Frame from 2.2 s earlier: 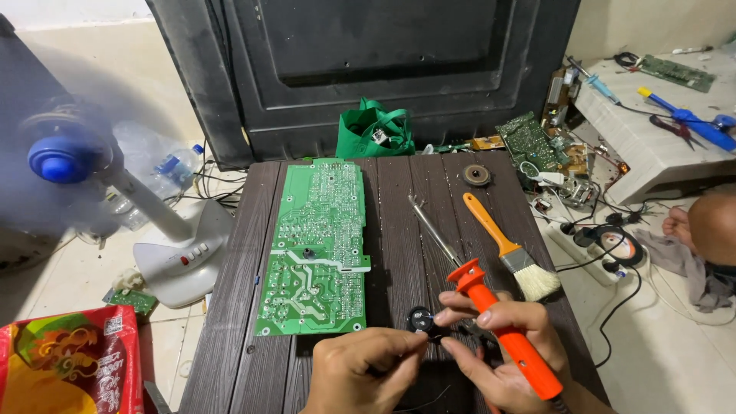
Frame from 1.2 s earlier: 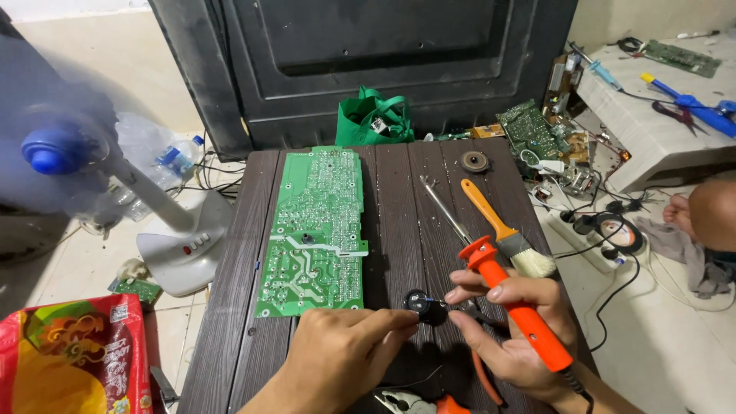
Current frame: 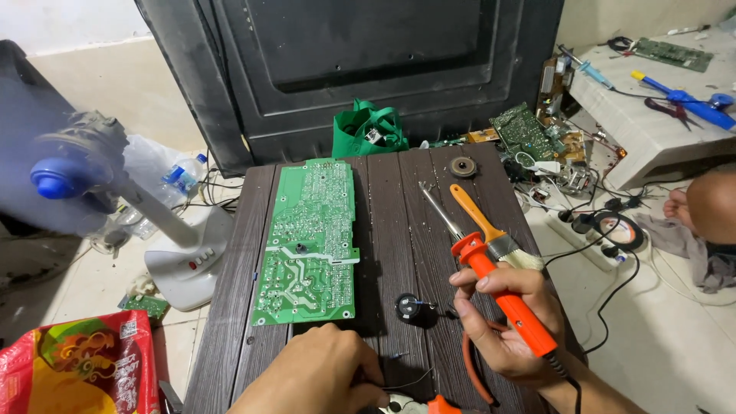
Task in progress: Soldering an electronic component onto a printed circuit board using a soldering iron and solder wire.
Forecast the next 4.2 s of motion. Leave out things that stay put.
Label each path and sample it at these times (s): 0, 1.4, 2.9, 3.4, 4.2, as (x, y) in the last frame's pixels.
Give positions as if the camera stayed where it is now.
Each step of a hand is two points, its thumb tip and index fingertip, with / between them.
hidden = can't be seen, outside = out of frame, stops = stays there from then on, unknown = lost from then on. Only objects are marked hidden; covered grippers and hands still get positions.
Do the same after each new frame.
orange soldering iron: (488, 271) (507, 331) (494, 327) stops
thin solder wire: (397, 386) (381, 324) (381, 320) (387, 321) (394, 338)
left hand: (374, 399)/(380, 392) (379, 321)/(368, 319) (377, 317)/(369, 321) (383, 318)/(374, 322) (390, 335)/(376, 336)
right hand: (465, 303)/(487, 289) (541, 341)/(519, 341) (527, 337)/(506, 336) (524, 337)/(506, 338) (530, 335)/(509, 334)

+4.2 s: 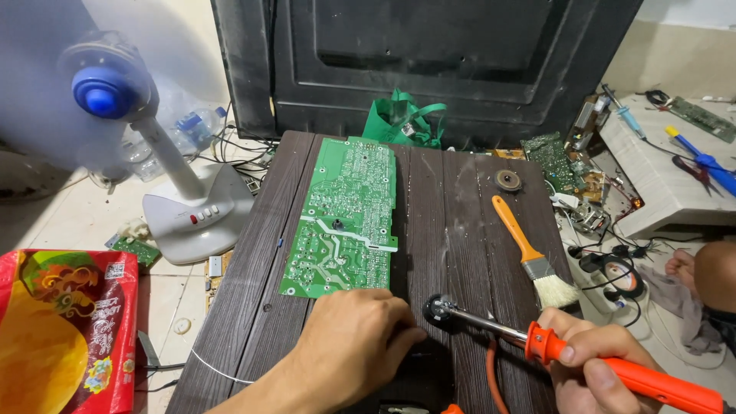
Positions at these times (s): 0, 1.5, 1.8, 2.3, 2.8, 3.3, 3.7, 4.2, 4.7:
thin solder wire: (423, 338) (430, 323) (427, 309) stops
left hand: (420, 334)/(402, 332) (426, 332)/(422, 327) (417, 318)/(426, 305) stops

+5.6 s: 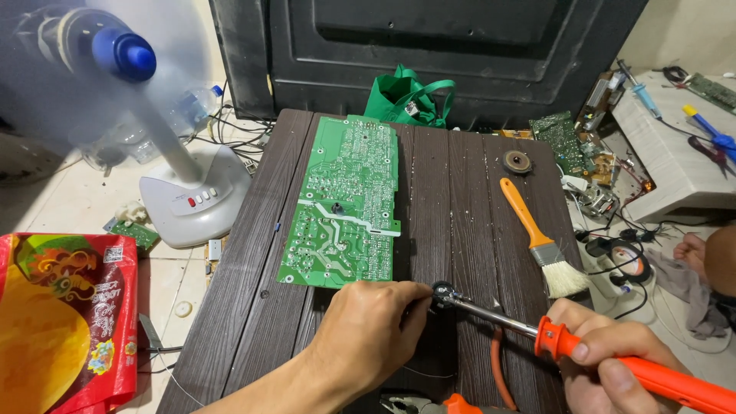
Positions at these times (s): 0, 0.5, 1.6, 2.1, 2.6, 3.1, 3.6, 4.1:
right hand: (613, 364)/(579, 356) (611, 363)/(578, 352) (603, 361)/(570, 356) (609, 363)/(576, 355) (607, 362)/(574, 358) (604, 365)/(574, 363) (599, 364)/(572, 372) (601, 377)/(575, 375)

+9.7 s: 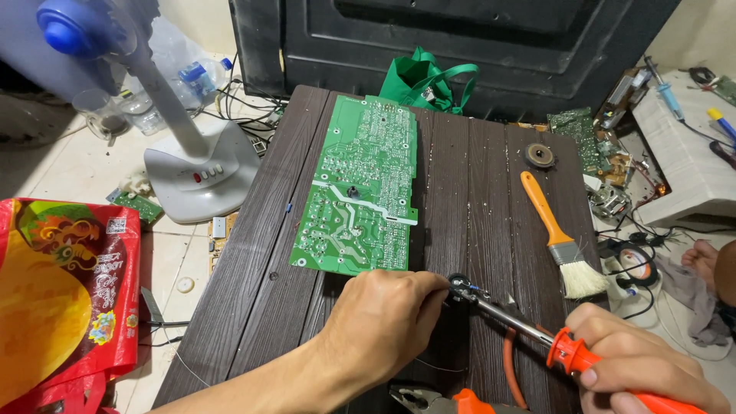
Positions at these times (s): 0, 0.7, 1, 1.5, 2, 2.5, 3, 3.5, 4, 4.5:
right hand: (613, 395)/(578, 383) (614, 396)/(580, 382) (616, 395)/(580, 385) (611, 387)/(579, 377) (614, 388)/(580, 378) (616, 389)/(582, 382) (615, 401)/(581, 386) (619, 404)/(585, 388) (623, 405)/(588, 386) (618, 402)/(581, 384)

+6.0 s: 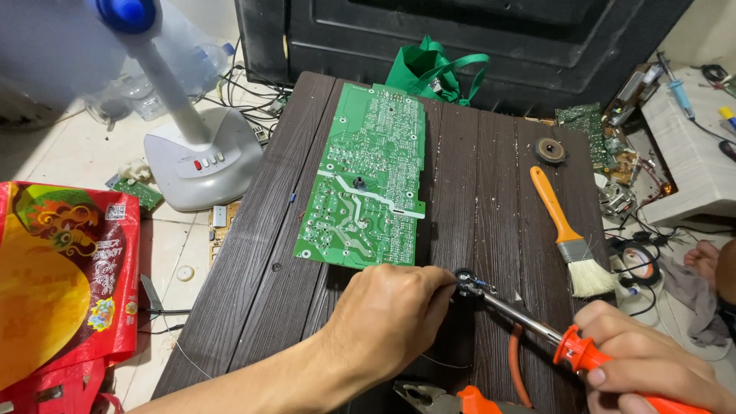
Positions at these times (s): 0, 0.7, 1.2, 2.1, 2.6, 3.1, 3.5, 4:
right hand: (621, 389)/(588, 380) (626, 393)/(590, 381) (632, 384)/(598, 383) (634, 383)/(604, 380) (629, 375)/(602, 378) (627, 378)/(599, 370) (639, 376)/(614, 377) (639, 387)/(609, 378)

